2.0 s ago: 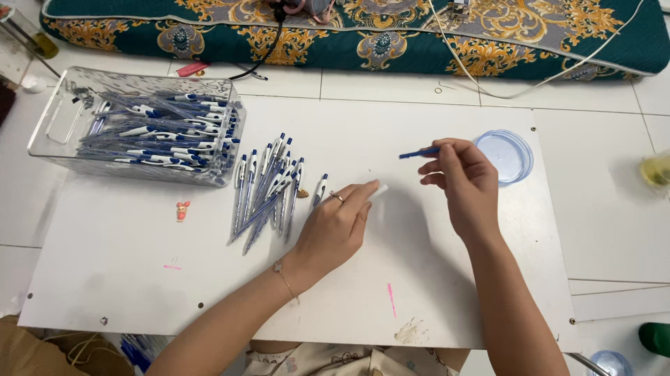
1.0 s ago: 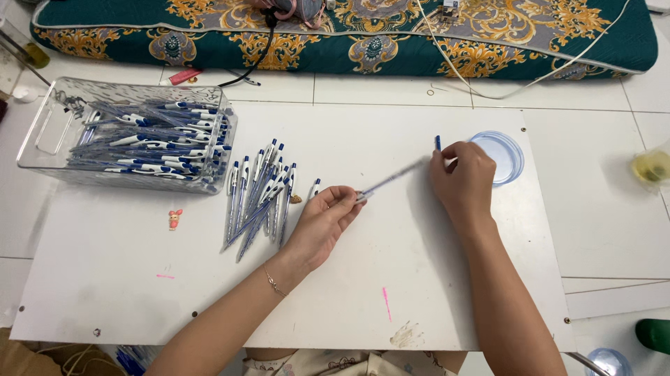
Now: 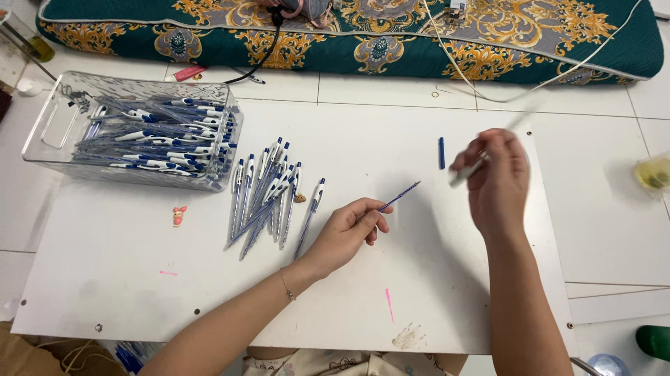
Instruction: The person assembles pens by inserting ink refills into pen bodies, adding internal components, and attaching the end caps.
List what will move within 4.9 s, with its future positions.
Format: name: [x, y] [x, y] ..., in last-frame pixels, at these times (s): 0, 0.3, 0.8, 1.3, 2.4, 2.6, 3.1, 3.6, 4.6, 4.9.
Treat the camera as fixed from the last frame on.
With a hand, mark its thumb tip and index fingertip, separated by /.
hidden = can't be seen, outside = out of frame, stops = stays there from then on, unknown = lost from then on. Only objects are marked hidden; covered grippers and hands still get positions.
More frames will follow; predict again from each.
blue pen plunger cap: [442, 153] [442, 153] [442, 153] [442, 153] [442, 153] [442, 153] [442, 153] [442, 153] [457, 204] [457, 217]
clear pen barrel with white clip: [488, 154] [446, 150] [517, 146] [423, 178] [399, 132] [398, 149] [395, 146] [411, 132] stops
blue ink refill: [393, 202] [388, 200] [380, 196] [416, 238] [407, 268] [400, 257] [395, 254] [387, 231] [400, 207] [416, 214]
small metal spring: [415, 185] [417, 178] [449, 176] [482, 174] stops
left hand: [375, 212]/[390, 211] [372, 210]/[387, 211] [379, 219]/[386, 213] [410, 276]/[403, 262] [385, 260]/[396, 265] [386, 251]/[392, 256] [385, 249]/[391, 253] [379, 227]/[384, 229] [382, 219]/[389, 214] [409, 231]/[407, 227]
right hand: [486, 137]/[471, 137] [421, 172]/[425, 170] [509, 150]/[501, 160] [418, 180]/[414, 169] [416, 135]/[407, 132] [417, 152]/[411, 148] [423, 141]/[415, 136] [432, 137]/[425, 131] [459, 214]/[459, 197] [454, 217]/[452, 203]

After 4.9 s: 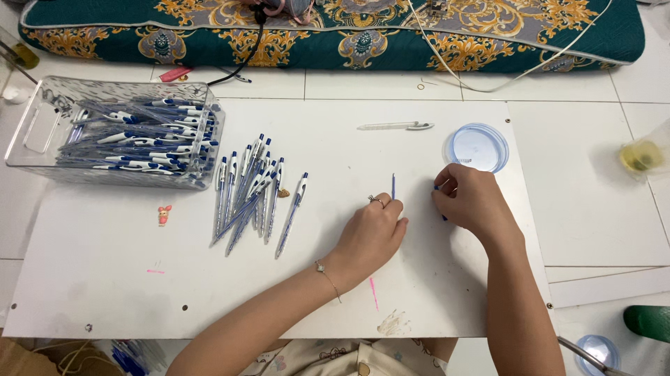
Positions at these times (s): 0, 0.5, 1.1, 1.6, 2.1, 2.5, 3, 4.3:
clear pen barrel with white clip: [292, 214] [292, 214] [348, 183] [363, 200] [364, 198] [366, 192] [356, 185] [337, 192]
blue pen plunger cap: hidden hidden hidden hidden hidden hidden [411, 169] [440, 202]
left hand: [396, 220]/[395, 216] [374, 207]/[370, 204] [345, 201]/[338, 199] [355, 204]/[352, 212] [355, 199]/[354, 206] [352, 192]/[360, 191] [345, 190]/[353, 185] [340, 192]/[350, 163]
right hand: [440, 204]/[438, 190] [437, 197]/[438, 185] [381, 173]/[376, 169] [390, 183]/[389, 190] [390, 182]/[390, 200] [397, 169]/[398, 194] [436, 155]/[432, 164] [433, 209]/[445, 185]

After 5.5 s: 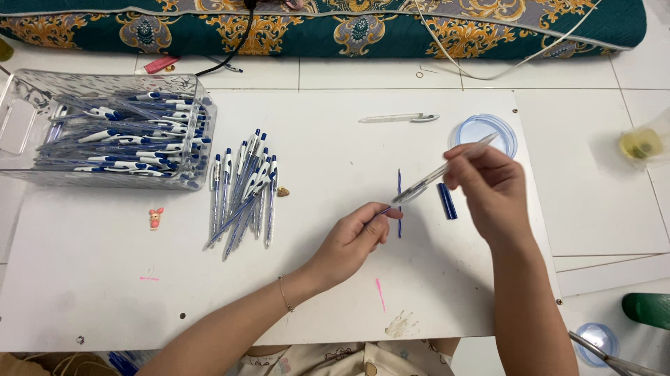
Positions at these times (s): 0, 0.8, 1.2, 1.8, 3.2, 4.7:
clear pen barrel with white clip: [444, 169] [486, 139] [504, 138] [382, 136] [395, 131] [393, 131]
blue ink refill: [382, 211] [389, 193] [380, 203] [393, 202] [395, 209] [396, 218]
clear pen barrel with white clip: [271, 201] [271, 201] [271, 201] [271, 201] [271, 201] [272, 177]
left hand: [382, 216]/[400, 217] [371, 214]/[388, 192] [381, 218]/[377, 222] [389, 237]/[414, 217] [393, 235]/[398, 233] [270, 206]/[267, 203]
right hand: [453, 160]/[448, 153] [454, 147]/[456, 150] [485, 141]/[491, 154] [394, 139]/[389, 136] [427, 145]/[421, 124] [429, 138]/[422, 115]

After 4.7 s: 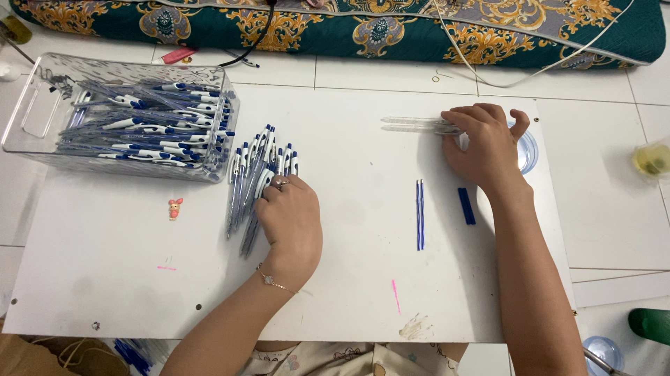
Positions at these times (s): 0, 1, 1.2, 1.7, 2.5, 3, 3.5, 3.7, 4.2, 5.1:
clear pen barrel with white clip: [294, 170] [329, 202] [346, 320] [282, 346] [283, 350] [350, 273] [379, 194] [383, 193] [387, 203] [387, 195]
left hand: [288, 199]/[285, 197] [332, 227]/[330, 212] [368, 339]/[329, 311] [264, 316]/[260, 343] [258, 314]/[260, 342] [355, 280]/[335, 271] [379, 194]/[389, 197] [377, 197]/[387, 193] [382, 206]/[390, 199] [377, 199]/[391, 185]
right hand: [451, 140]/[445, 116] [539, 276]/[571, 216] [531, 344]/[582, 285] [568, 345]/[562, 290] [554, 335]/[574, 296] [554, 359]/[580, 288] [419, 182]/[413, 167] [419, 189]/[415, 185] [417, 198]/[415, 197] [439, 179]/[437, 178]

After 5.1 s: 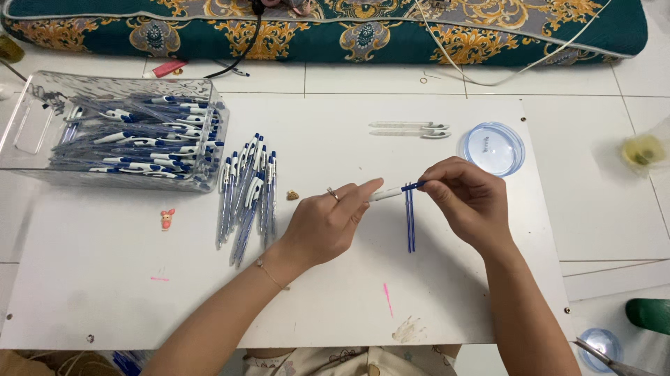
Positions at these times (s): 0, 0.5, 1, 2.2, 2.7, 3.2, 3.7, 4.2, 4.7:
clear pen barrel with white clip: [373, 197] [366, 186] [352, 200] [359, 224] [422, 198] [532, 145] [470, 155] [531, 130] [393, 154]
blue pen plunger cap: [414, 186] [438, 158] [444, 204] [451, 206] stops
blue ink refill: hidden hidden hidden hidden hidden [402, 209] [397, 206] [384, 217] [400, 210]
left hand: [365, 202]/[378, 187] [351, 193]/[370, 178] [352, 203]/[368, 173] [355, 196]/[358, 183] [370, 203]/[369, 199] [382, 220]/[396, 229] [381, 221]/[386, 230] [383, 229]/[370, 239] [407, 243]/[416, 225]
right hand: [425, 180]/[422, 178] [463, 157]/[461, 154] [441, 188]/[439, 189] [456, 204]/[445, 187] [422, 212]/[416, 185] [544, 136]/[536, 138] [440, 170]/[441, 177] [522, 136]/[525, 127] [399, 152]/[394, 150]

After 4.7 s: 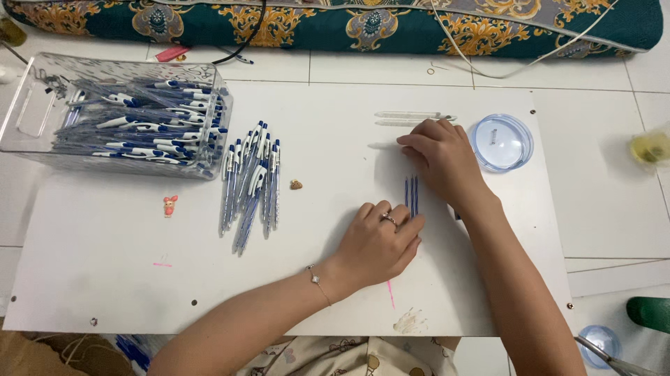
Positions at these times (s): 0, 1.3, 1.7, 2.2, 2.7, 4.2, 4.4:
clear pen barrel with white clip: [401, 145] [415, 130] stops
clear pen barrel with white clip: [276, 184] [276, 184] [276, 184] [280, 166] [285, 167] [373, 184] [371, 183]
left hand: [413, 236]/[423, 218] [405, 238]/[424, 227] [341, 200]/[339, 186] [290, 192]/[279, 188] [285, 194]/[281, 192] [358, 184]/[366, 185] [351, 184]/[366, 182]
right hand: [407, 144]/[402, 141] [439, 131]/[438, 130] [438, 131]/[438, 129] [438, 128]/[439, 126] [438, 127]/[440, 124] [415, 168]/[414, 181] [423, 157]/[420, 178]

